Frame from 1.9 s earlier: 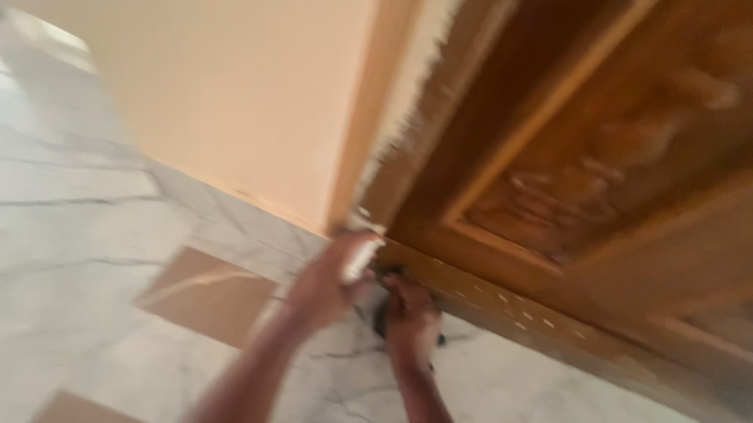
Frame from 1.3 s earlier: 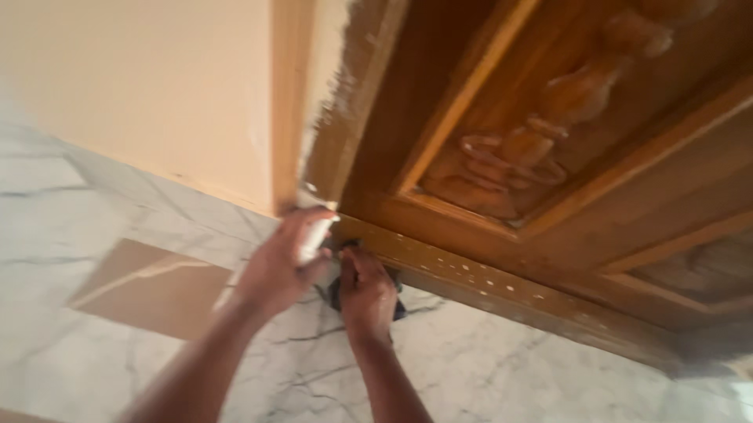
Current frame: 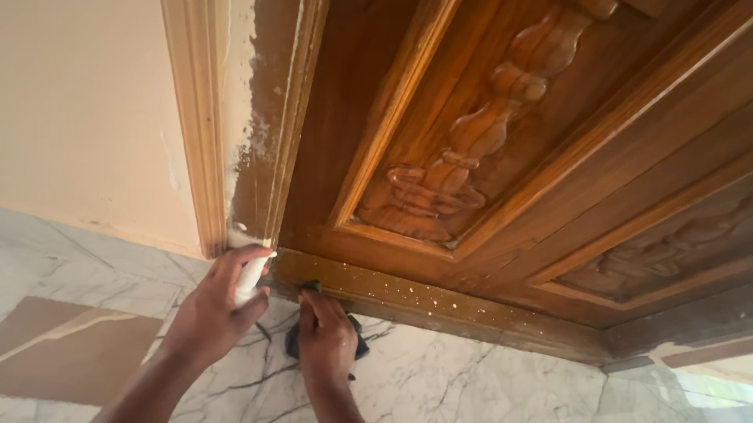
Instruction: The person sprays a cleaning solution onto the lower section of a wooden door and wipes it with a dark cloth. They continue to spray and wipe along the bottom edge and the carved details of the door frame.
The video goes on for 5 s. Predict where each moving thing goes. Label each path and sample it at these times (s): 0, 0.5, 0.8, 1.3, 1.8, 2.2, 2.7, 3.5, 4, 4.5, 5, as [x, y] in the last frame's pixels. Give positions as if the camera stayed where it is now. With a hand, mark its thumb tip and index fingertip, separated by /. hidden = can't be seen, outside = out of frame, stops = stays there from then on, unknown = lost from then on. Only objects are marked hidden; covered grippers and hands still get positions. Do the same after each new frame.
dark cloth: [311, 333] [308, 322] [324, 326] [299, 323] [304, 319] [304, 316] [307, 321] [295, 318] [299, 316] [298, 318] [315, 316]
right hand: [306, 299]/[305, 292] [333, 290]/[322, 282] [325, 302]/[327, 295] [304, 291]/[305, 285] [304, 292]/[301, 285] [304, 280]/[312, 276] [309, 263]/[305, 262] [281, 273]/[289, 271] [287, 267]/[292, 266] [289, 273]/[288, 268] [301, 267]/[304, 268]

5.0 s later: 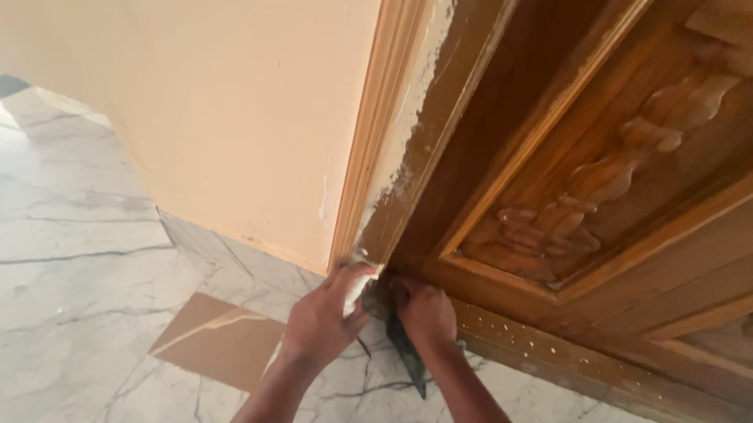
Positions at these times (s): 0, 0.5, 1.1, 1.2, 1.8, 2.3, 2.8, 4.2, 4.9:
dark cloth: [404, 338] [374, 342] [383, 320] [372, 326] [387, 334] [372, 343] [409, 345] [388, 354] [380, 340]
right hand: [395, 289]/[396, 290] [384, 301]/[384, 298] [394, 292]/[393, 293] [386, 299]/[382, 294] [390, 290]/[396, 292] [378, 299]/[379, 293] [407, 296]/[407, 292] [387, 317]/[386, 308] [393, 305]/[391, 295]

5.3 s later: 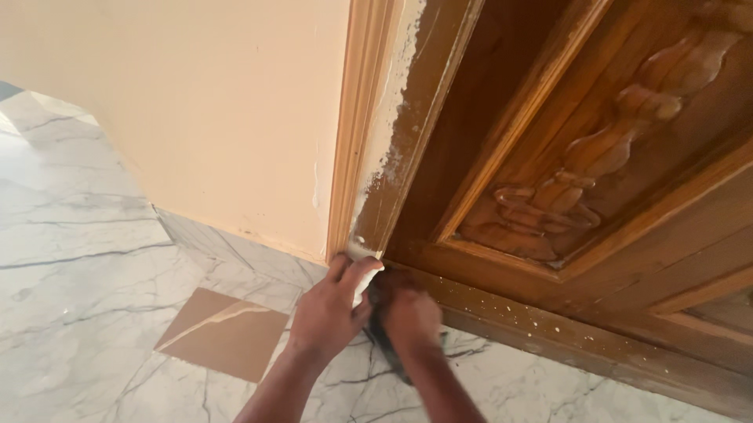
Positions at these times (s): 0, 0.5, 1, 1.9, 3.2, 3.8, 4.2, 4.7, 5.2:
white spray bottle: [361, 288] [359, 288] [359, 285] [358, 287] [377, 285] [384, 279] [392, 283] [424, 311] [433, 308]
dark cloth: [382, 329] [415, 334] [405, 332] [392, 339] [406, 354] [444, 360] [426, 349] [466, 335] [473, 345]
left hand: [365, 294]/[374, 263] [364, 296]/[371, 263] [364, 295]/[370, 264] [364, 298]/[371, 264] [379, 291]/[387, 256] [387, 287]/[392, 250] [417, 287]/[407, 246] [458, 336]/[448, 273] [466, 324]/[460, 282]
right hand: [390, 295]/[393, 293] [411, 285]/[409, 278] [389, 272]/[384, 259] [382, 295]/[382, 284] [404, 306]/[404, 284] [437, 308]/[436, 280] [446, 317]/[443, 281] [473, 322]/[494, 267] [480, 299]/[485, 273]

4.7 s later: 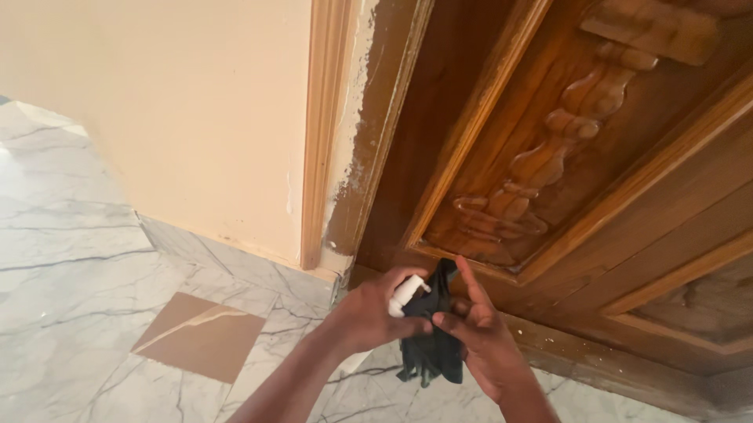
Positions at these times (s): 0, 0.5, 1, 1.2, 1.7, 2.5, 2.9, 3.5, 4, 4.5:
white spray bottle: [393, 308] [402, 305] [369, 320] [367, 319] [369, 319] [393, 326] [398, 344] [374, 328] [375, 321] [460, 328]
dark cloth: [433, 330] [439, 339] [434, 318] [444, 314] [446, 332] [451, 349] [463, 346] [504, 331] [599, 358] [517, 346]
left hand: [424, 330]/[417, 272] [432, 320]/[428, 280] [409, 295]/[408, 274] [409, 292]/[404, 271] [415, 296]/[408, 276] [438, 347]/[429, 304] [448, 328]/[448, 303] [401, 302]/[385, 265] [403, 302]/[396, 262] [489, 321]/[483, 270]
right hand: [439, 318]/[461, 266] [446, 296]/[453, 272] [450, 336]/[444, 314] [477, 306]/[461, 290] [462, 318]/[444, 308] [467, 338]/[452, 322] [478, 297]/[473, 292] [497, 327]/[528, 317] [562, 360]/[573, 351] [515, 324]/[512, 316]

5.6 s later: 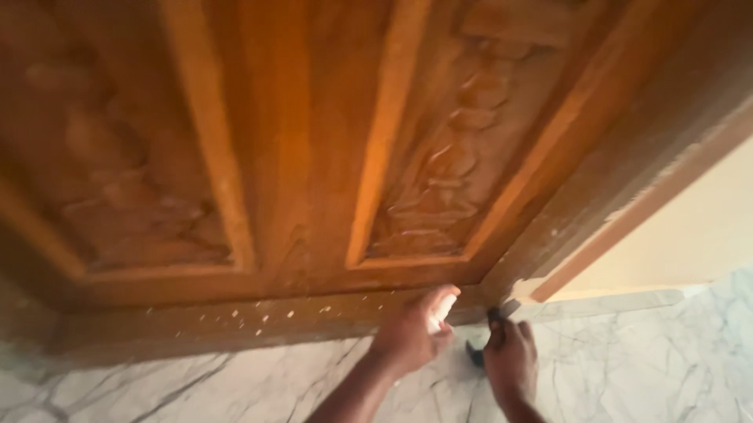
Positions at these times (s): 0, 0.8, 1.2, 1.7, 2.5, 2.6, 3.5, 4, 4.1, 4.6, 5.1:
white spray bottle: [433, 322] [464, 340] [405, 332] [328, 325] [276, 344] [278, 343] [106, 382] stops
dark cloth: [488, 335] [491, 344] [474, 316] [419, 311] [463, 305] [426, 311] [367, 323] [392, 312] [406, 307] [327, 305] [296, 319]
left hand: [452, 330]/[456, 288] [495, 334]/[490, 296] [428, 333]/[430, 299] [353, 325]/[352, 284] [302, 331]/[302, 293] [306, 329]/[306, 288] [143, 344]/[132, 310] [131, 339]/[133, 307] [129, 337]/[132, 305] [131, 341]/[133, 305] [126, 344]/[133, 304]
right hand: [496, 325]/[495, 320] [500, 337]/[500, 339] [483, 297]/[490, 289] [440, 312]/[436, 290] [456, 314]/[459, 298] [420, 321]/[424, 303] [380, 310]/[377, 297] [394, 296]/[396, 303] [408, 294]/[422, 290] [328, 292]/[349, 280] [295, 316]/[297, 300]

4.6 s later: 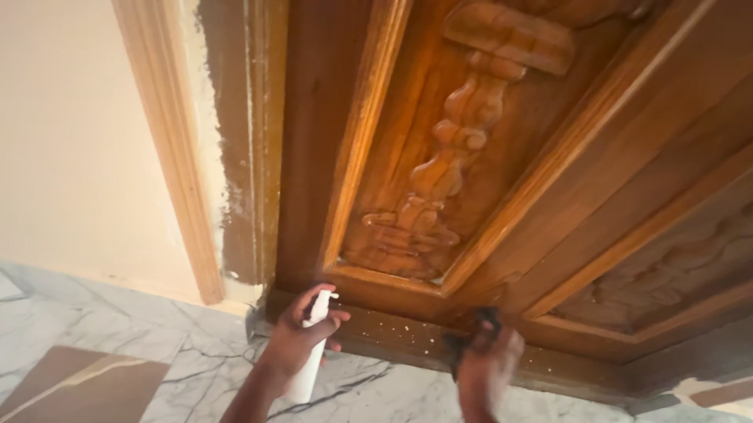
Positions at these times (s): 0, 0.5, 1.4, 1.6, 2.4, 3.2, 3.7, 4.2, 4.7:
white spray bottle: [311, 348] [310, 349] [316, 307] [310, 294] [392, 310] [387, 308] [400, 314] [391, 309] [387, 304]
dark cloth: [473, 338] [437, 341] hidden hidden [447, 316] [447, 326] [459, 340] [448, 326] [446, 343]
left hand: [334, 323]/[330, 291] [333, 324]/[332, 290] [339, 307]/[333, 268] [331, 296]/[330, 249] [401, 326]/[410, 281] [394, 323]/[401, 279] [404, 331]/[418, 291] [395, 325]/[406, 278] [396, 318]/[403, 274]
right hand: [479, 327]/[496, 322] [436, 338]/[441, 324] [330, 321]/[329, 311] [322, 325]/[322, 311] [449, 313]/[454, 289] [450, 320]/[450, 306] [455, 305]/[462, 294] [453, 326]/[450, 300] [455, 325]/[456, 296]

